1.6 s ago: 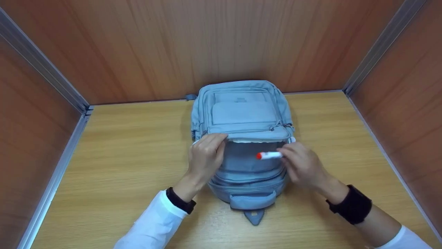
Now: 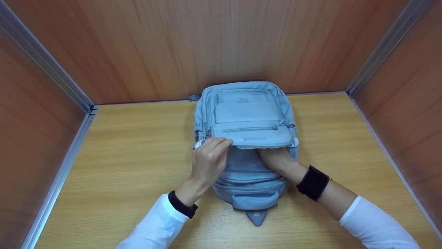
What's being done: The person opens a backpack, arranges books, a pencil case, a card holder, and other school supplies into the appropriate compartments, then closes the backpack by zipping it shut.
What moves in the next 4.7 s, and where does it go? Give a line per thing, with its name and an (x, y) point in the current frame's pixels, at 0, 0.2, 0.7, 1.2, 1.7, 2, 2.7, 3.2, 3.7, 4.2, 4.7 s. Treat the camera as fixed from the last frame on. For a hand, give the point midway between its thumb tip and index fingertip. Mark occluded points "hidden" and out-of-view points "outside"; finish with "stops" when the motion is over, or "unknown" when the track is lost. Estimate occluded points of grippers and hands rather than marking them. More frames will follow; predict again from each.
left hand: (227, 143) (227, 144) (227, 148) (227, 162) (205, 137) (203, 133) (204, 143) (208, 159) (220, 175) (250, 182) (264, 180)
right hand: (253, 136) (253, 145) (253, 158) (260, 163) (263, 164) (263, 165) (262, 165) (262, 164) (261, 165) (261, 166) (259, 174)

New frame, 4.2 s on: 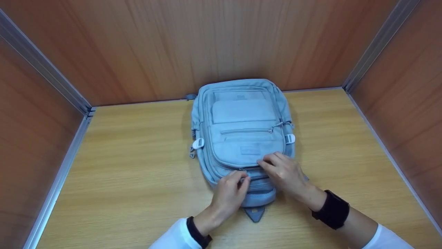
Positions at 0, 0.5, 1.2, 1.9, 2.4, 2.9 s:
left hand: (247, 179) (261, 177) (247, 172) (236, 166) stops
right hand: (258, 163) (256, 171) (255, 176) (271, 173) (291, 157) (291, 134)

